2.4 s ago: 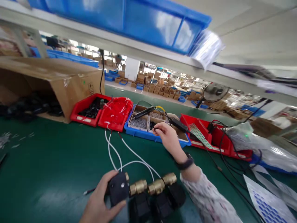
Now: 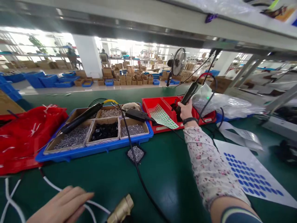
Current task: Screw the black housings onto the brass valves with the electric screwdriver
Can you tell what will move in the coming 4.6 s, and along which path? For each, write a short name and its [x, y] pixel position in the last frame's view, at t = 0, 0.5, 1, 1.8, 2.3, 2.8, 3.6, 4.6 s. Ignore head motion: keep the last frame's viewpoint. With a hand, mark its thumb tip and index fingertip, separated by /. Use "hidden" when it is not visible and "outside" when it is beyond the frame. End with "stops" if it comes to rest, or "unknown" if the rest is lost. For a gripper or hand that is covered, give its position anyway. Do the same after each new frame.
black electric screwdriver: [188, 96] [237, 131] hidden hidden hidden hidden hidden hidden
brass valve with black housing: [122, 212] [122, 212] [122, 212] [122, 212] [122, 212] [122, 212] outside [127, 220]

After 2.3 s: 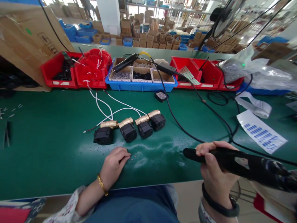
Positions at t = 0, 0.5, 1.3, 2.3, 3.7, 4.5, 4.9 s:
black electric screwdriver: [234, 163] [238, 164] [256, 173] [287, 120] [215, 116] [216, 156] [217, 157]
left hand: [129, 156]/[130, 158] [132, 160]/[133, 161] [164, 126]/[164, 128] [161, 111]/[165, 113] [159, 127]/[169, 120] [133, 156]/[134, 160] [145, 136]/[148, 136]
right hand: [204, 154]/[218, 144] [208, 153]/[222, 145] [218, 156]/[233, 149] [251, 125]/[262, 107] [208, 111]/[210, 108] [192, 145]/[202, 140] [194, 145]/[203, 140]

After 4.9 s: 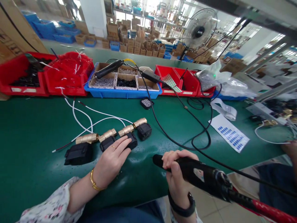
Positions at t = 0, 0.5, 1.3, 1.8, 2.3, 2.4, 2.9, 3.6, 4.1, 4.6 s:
black electric screwdriver: [195, 174] [191, 170] [155, 133] [139, 125] [165, 157] [175, 169] [181, 184] [179, 182] [182, 170] [79, 130]
brass valve with black housing: [107, 140] [107, 140] [107, 140] [107, 140] [107, 140] [107, 140] [107, 140] [105, 145] [106, 144] [100, 130]
brass valve with black housing: [129, 138] [129, 136] [130, 129] [131, 130] [132, 132] [130, 134] stops
left hand: [127, 152]/[131, 151] [127, 147]/[132, 146] [124, 135]/[127, 133] [124, 134]/[127, 132] [127, 145]/[136, 141] [123, 155]/[132, 153] [117, 176]/[115, 178] [103, 159]/[106, 159] [104, 150]/[117, 141] [99, 137]/[102, 135]
right hand: [174, 161]/[182, 155] [170, 161]/[178, 153] [156, 138]/[161, 122] [137, 128]/[146, 118] [163, 161]/[166, 148] [169, 170]/[172, 156] [161, 174]/[167, 165] [160, 171]/[167, 163] [171, 162]/[178, 149] [70, 133]/[92, 116]

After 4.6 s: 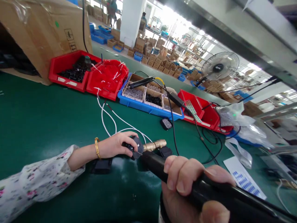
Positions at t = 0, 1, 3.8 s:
black electric screwdriver: [213, 193] [204, 193] [166, 193]
brass valve with black housing: [102, 165] [102, 165] [117, 155]
brass valve with black housing: [135, 147] [135, 151] [128, 152]
left hand: [131, 154]/[136, 153] [132, 162]/[136, 163] [112, 163]/[116, 161]
right hand: [221, 203]/[212, 175] [196, 192]/[191, 176] [193, 212]/[186, 196]

